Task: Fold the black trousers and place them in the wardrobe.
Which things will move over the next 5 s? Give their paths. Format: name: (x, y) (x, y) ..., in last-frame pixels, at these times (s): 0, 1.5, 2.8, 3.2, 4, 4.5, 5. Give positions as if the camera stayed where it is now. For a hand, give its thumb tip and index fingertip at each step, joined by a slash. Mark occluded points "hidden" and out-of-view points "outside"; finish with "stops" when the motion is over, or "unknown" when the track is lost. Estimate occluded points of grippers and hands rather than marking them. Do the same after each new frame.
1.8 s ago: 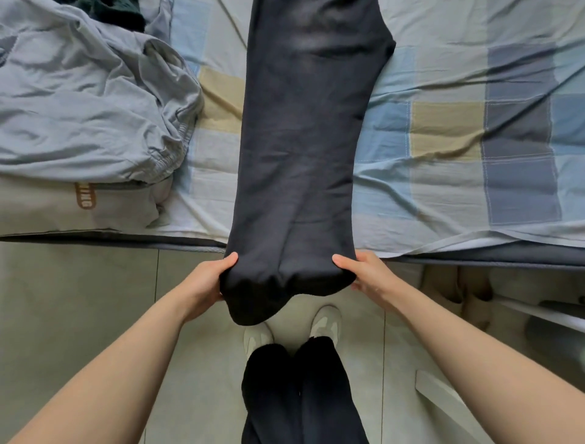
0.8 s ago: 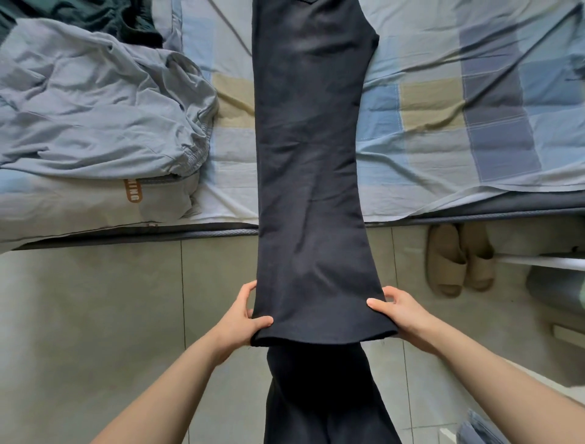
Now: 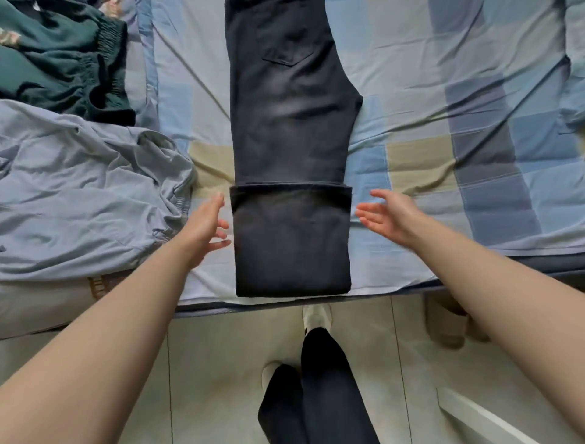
black trousers: (292, 146) (297, 196) (291, 132) (296, 132) (284, 118) (287, 128) (286, 131)
left hand: (223, 196)/(231, 211) (255, 350)/(234, 326) (257, 232)/(254, 231) (288, 146)/(281, 121) (311, 178)/(306, 178) (299, 134)/(291, 134) (253, 144)/(255, 131)
right hand: (373, 194)/(366, 195) (357, 332)/(365, 328) (337, 225)/(341, 211) (371, 178)/(365, 153) (324, 145)/(336, 148) (331, 116)/(325, 154) (345, 150)/(343, 142)

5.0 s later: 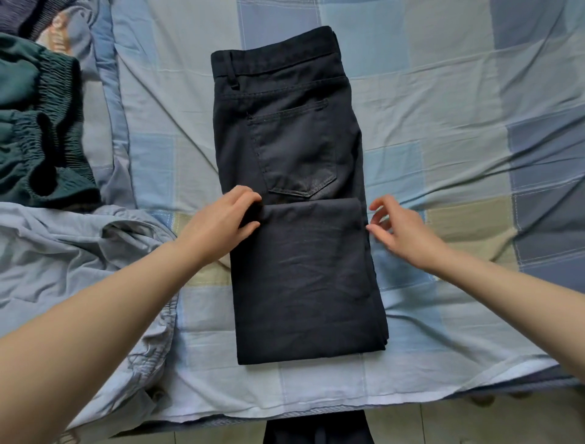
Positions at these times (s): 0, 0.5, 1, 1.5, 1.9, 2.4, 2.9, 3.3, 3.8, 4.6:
black trousers: (297, 201) (297, 200) (296, 202) (286, 127) (284, 130) (283, 135) (334, 264) hidden hidden hidden
left hand: (255, 222)/(257, 202) (244, 236)/(277, 236) (252, 247)/(277, 228) (236, 174)/(232, 171) (222, 169)/(222, 176) (226, 152)/(222, 165) (231, 276)/(213, 260) unknown
right hand: (374, 227)/(371, 214) (371, 212)/(329, 229) (374, 227)/(331, 224) (349, 141)/(341, 154) (351, 142)/(347, 143) (351, 135)/(366, 144) (454, 262)/(469, 233) unknown

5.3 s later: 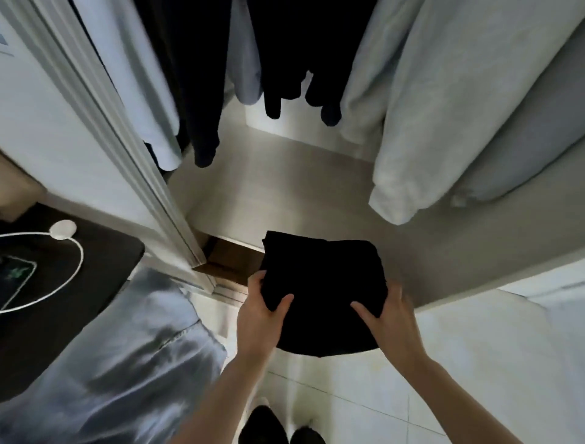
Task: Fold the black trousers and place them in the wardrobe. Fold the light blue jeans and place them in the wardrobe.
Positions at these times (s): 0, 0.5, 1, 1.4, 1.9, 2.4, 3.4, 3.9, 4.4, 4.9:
black trousers: (323, 293) (331, 230) (334, 225) (347, 224) (328, 224) (328, 224) (328, 224) (328, 224) (328, 224) hidden
light blue jeans: (128, 371) (128, 371) (128, 371) (128, 371) (128, 371) (128, 371) (136, 373) (134, 362) (46, 401) outside
left hand: (290, 295)/(269, 274) (290, 256)/(294, 227) (296, 263)/(316, 238) (308, 260)/(332, 241) (291, 272)/(305, 248) (209, 348)/(213, 318) outside outside outside unknown
right hand: (353, 304)/(381, 287) (355, 265)/(367, 244) (356, 289)/(346, 256) (362, 270)/(361, 254) (351, 280)/(351, 252) (252, 313)/(238, 285) (71, 331)/(111, 309) (71, 303)/(85, 298) outside unknown

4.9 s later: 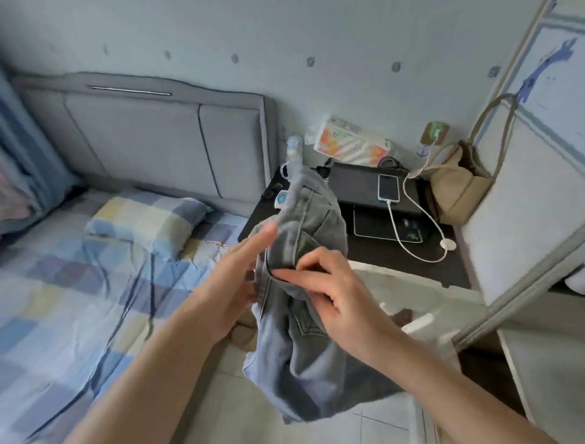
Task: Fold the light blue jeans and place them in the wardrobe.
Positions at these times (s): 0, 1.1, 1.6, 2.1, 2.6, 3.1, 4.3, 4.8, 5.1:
light blue jeans: (306, 320) outside outside outside outside (17, 362) (66, 369) (74, 381) (76, 384)
left hand: (289, 234)/(301, 239) outside outside outside outside outside (70, 413)/(65, 415) outside outside
right hand: (305, 284)/(273, 266) outside outside outside (19, 248)/(25, 250) (48, 288)/(44, 292) (89, 411)/(85, 410) (111, 416)/(116, 408) (127, 435)/(137, 427)

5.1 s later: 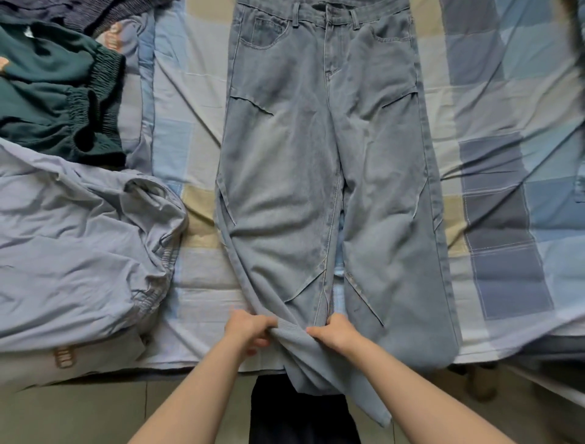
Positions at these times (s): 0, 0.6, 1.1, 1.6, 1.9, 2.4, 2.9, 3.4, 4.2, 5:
light blue jeans: (334, 192) (329, 217) (335, 207) (336, 202) (358, 211) (346, 213) (340, 199) (335, 196) (345, 173) (342, 156)
left hand: (276, 327)/(270, 328) (221, 367)/(224, 370) (219, 378)/(215, 364) (361, 336)/(366, 327) (407, 363)/(393, 346) (345, 381)/(345, 375) (355, 215)/(340, 210) (349, 219)/(343, 222) (342, 185)/(341, 193) (362, 112)/(369, 119)
right hand: (304, 330)/(316, 333) (311, 355)/(309, 357) (381, 375)/(379, 380) (432, 324)/(437, 329) (495, 329)/(491, 343) (494, 385)/(504, 395) (442, 346)/(449, 347) (491, 392)/(489, 389) (457, 191)/(458, 198) (382, 119)/(362, 117)

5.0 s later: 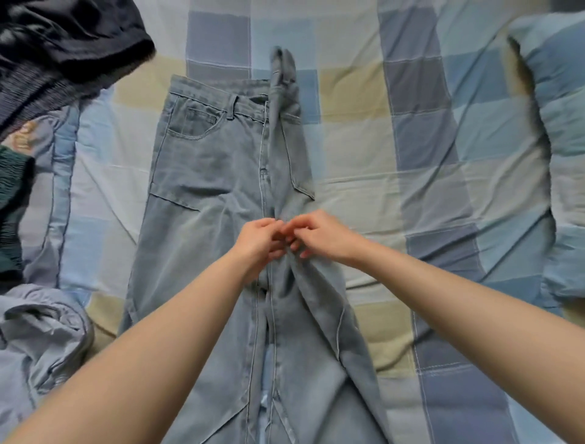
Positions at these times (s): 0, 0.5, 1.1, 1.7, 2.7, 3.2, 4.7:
light blue jeans: (256, 275) (222, 276) (192, 259) (214, 242) (219, 229) (211, 208) (216, 214)
left hand: (283, 220)/(289, 230) (284, 248)/(285, 237) (145, 235)/(147, 235) (150, 164)/(153, 160) (164, 153)/(159, 151) (148, 111)/(145, 106) (174, 152)/(163, 151)
right hand: (301, 233)/(281, 227) (235, 168)/(233, 172) (192, 156)/(173, 119) (252, 132)/(250, 139) (251, 133)/(254, 141) (244, 72)/(247, 54) (307, 193)/(294, 207)

